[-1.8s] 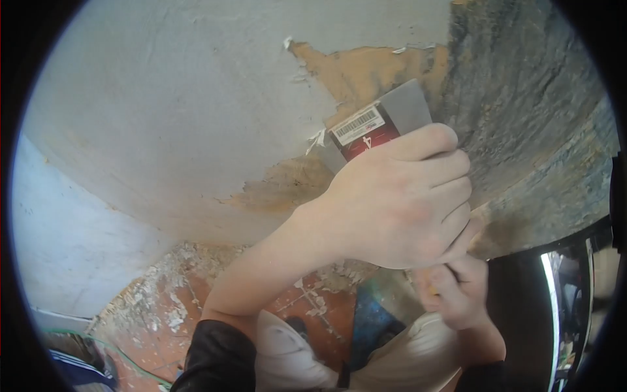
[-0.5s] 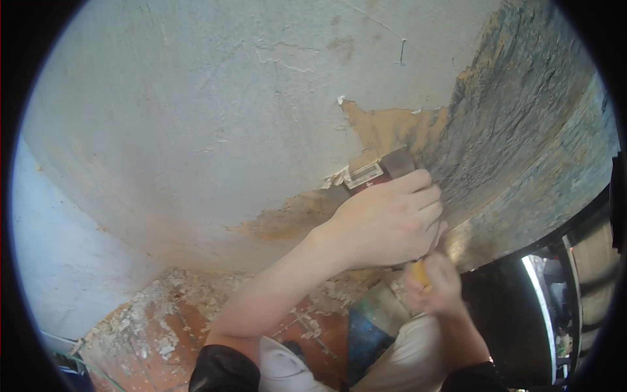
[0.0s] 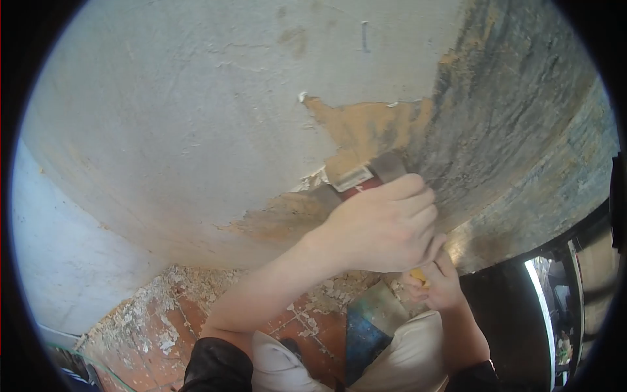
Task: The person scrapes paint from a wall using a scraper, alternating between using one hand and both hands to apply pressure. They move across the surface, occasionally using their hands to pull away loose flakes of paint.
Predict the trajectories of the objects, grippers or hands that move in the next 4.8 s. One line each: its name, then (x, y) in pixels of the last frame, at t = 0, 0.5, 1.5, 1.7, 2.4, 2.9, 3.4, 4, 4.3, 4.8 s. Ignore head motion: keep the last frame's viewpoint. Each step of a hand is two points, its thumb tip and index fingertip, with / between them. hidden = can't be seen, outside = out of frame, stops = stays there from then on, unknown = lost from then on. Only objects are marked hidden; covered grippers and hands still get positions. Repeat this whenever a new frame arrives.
metal paint scraper with yellow handle and red label: (361, 187) (342, 183) (394, 186) (396, 180) (404, 183) (402, 179) (358, 173) (317, 177) (356, 183) (297, 180)
left hand: (433, 228)/(410, 231) (418, 222)/(393, 226) (454, 244)/(431, 234) (456, 227)/(435, 227) (451, 221)/(437, 224) (458, 223)/(437, 226) (440, 194)/(419, 209) (421, 196)/(392, 223) (445, 204)/(420, 222) (398, 191)/(371, 214)
right hand: (418, 255)/(412, 263) (400, 243)/(392, 259) (443, 265)/(433, 269) (448, 253)/(438, 254) (478, 253)/(461, 244) (472, 261)/(451, 248) (454, 251)/(431, 247) (448, 260)/(427, 250) (456, 257)/(441, 247) (417, 251)/(403, 238)

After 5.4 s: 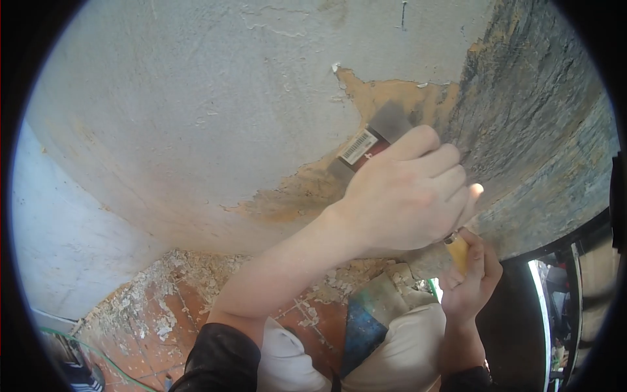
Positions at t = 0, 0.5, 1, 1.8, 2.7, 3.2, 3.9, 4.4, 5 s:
metal paint scraper with yellow handle and red label: (370, 156) (405, 162) (342, 157) (397, 162) (374, 154) (412, 157) (415, 164) (395, 161) (369, 157)
left hand: (471, 189)/(439, 207) (488, 196)/(468, 202) (450, 185)/(418, 207) (484, 194)/(457, 207) (462, 188)/(436, 200) (488, 202)/(461, 210) (486, 201)/(459, 210) (475, 197)/(450, 208) (454, 195)/(428, 203)
right hand: (477, 244)/(457, 232) (488, 245)/(473, 236) (457, 250)/(437, 233) (475, 249)/(460, 235) (459, 246)/(437, 231) (483, 251)/(463, 238) (477, 248)/(457, 237) (470, 251)/(447, 241) (458, 248)/(434, 240)

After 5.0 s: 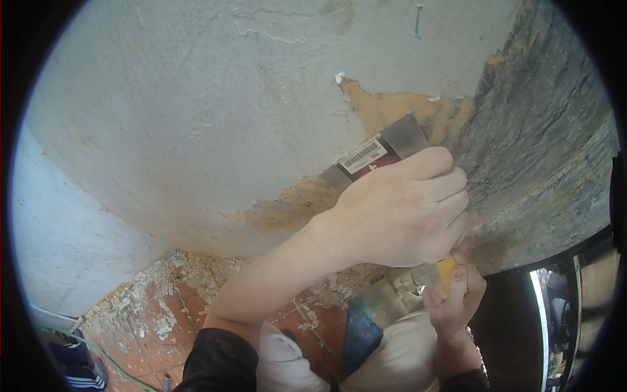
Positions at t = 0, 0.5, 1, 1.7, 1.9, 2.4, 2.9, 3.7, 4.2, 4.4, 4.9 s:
metal paint scraper with yellow handle and red label: (373, 168) (382, 160) (420, 168) (383, 149) (378, 154) (394, 156) (388, 176) (384, 162) (382, 168) (377, 186) (383, 186)
left hand: (459, 211)/(433, 220) (475, 210)/(444, 215) (494, 226)/(463, 226) (487, 195)/(458, 203) (482, 203)/(452, 217) (473, 223)/(442, 221) (431, 242)/(413, 237) (436, 230)/(411, 227) (435, 241)/(410, 241) (427, 247)/(403, 244) (427, 249)/(405, 245)
right hand: (460, 263)/(437, 252) (470, 254)/(447, 242) (485, 262)/(464, 247) (485, 250)/(471, 227) (473, 267)/(457, 244) (448, 271)/(433, 243) (375, 281)/(364, 291) (372, 271)/(362, 284) (369, 285)/(357, 301) (368, 285)/(356, 303) (367, 285)/(354, 311)

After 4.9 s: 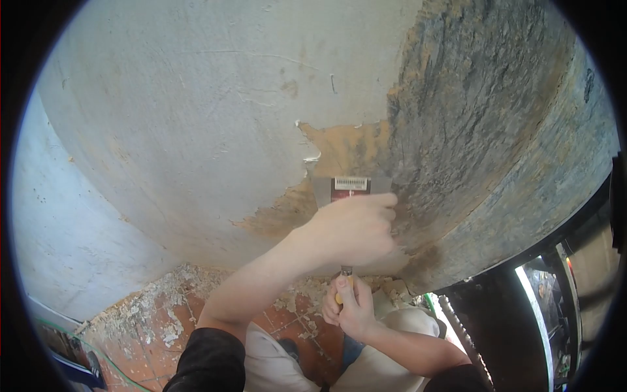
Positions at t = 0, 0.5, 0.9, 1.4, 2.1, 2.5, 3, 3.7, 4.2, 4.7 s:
metal paint scraper with yellow handle and red label: (351, 194) (345, 170) (347, 186) (343, 188) (338, 180) (338, 175) (335, 144) (333, 135) (342, 136) (354, 169)
left hand: (390, 242)/(371, 240) (396, 225)/(372, 221) (391, 240)/(368, 235) (389, 238)/(365, 232) (392, 232)/(363, 230) (393, 227)/(366, 225) (390, 202)/(362, 200) (401, 199)/(371, 199) (409, 198)/(378, 195) (401, 224)/(386, 220)
right hand: (342, 273)/(333, 296) (344, 259)/(342, 286) (335, 273)/(328, 292) (335, 267)/(338, 289) (334, 264)/(334, 295) (338, 259)/(338, 286) (333, 237)/(333, 265) (325, 247)/(324, 273) (341, 244)/(341, 281) (347, 255)/(347, 289)

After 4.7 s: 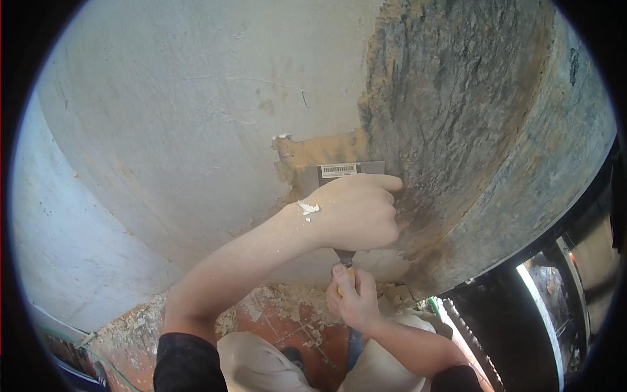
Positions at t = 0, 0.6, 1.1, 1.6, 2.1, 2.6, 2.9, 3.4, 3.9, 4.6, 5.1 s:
metal paint scraper with yellow handle and red label: (340, 177) (324, 197) (313, 195) (313, 197) (327, 199) (329, 200) (318, 198) (303, 196) (328, 201) (302, 196) (313, 198)
left hand: (389, 228)/(374, 226) (383, 235)/(354, 236) (387, 217)/(354, 230) (387, 234)/(353, 237) (382, 245)/(354, 239) (388, 240)/(359, 238) (388, 239)/(358, 238) (376, 231)/(349, 233) (379, 248)/(368, 238) (372, 237)/(361, 219) (374, 263)/(362, 231)
right hand: (338, 261)/(340, 294) (356, 271)/(350, 280) (357, 264)/(347, 260) (349, 271)/(345, 280) (357, 277)/(353, 298) (376, 265)/(369, 280) (373, 272)/(368, 291) (371, 254)/(366, 271) (387, 261)/(376, 271) (369, 253)/(367, 275) (369, 257)/(365, 272)

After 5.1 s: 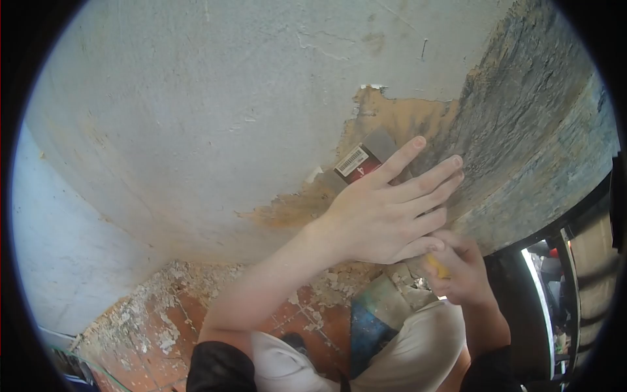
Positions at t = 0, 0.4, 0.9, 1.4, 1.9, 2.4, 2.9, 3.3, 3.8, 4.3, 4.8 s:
metal paint scraper with yellow handle and red label: (363, 171) (355, 164) (389, 164) (389, 160) (377, 153) (375, 152) (370, 152) (382, 161) (368, 162) (358, 169) (349, 173)
left hand: (444, 248)/(420, 212) (446, 263)/(432, 205) (444, 238)/(431, 208) (451, 222)/(434, 199) (458, 212)/(432, 201) (459, 218)/(434, 201) (465, 212)/(427, 199) (470, 223)/(436, 208) (464, 231)/(431, 208) (462, 254)/(420, 218) (437, 254)/(405, 216)
right hand: (432, 240)/(425, 257) (425, 242)/(417, 255) (427, 251)/(414, 250) (433, 240)/(427, 255) (433, 240)/(428, 264) (428, 245)/(423, 278) (434, 237)/(422, 251) (440, 246)/(431, 259) (433, 248)/(420, 251) (426, 243)/(409, 249) (410, 258)/(393, 255)

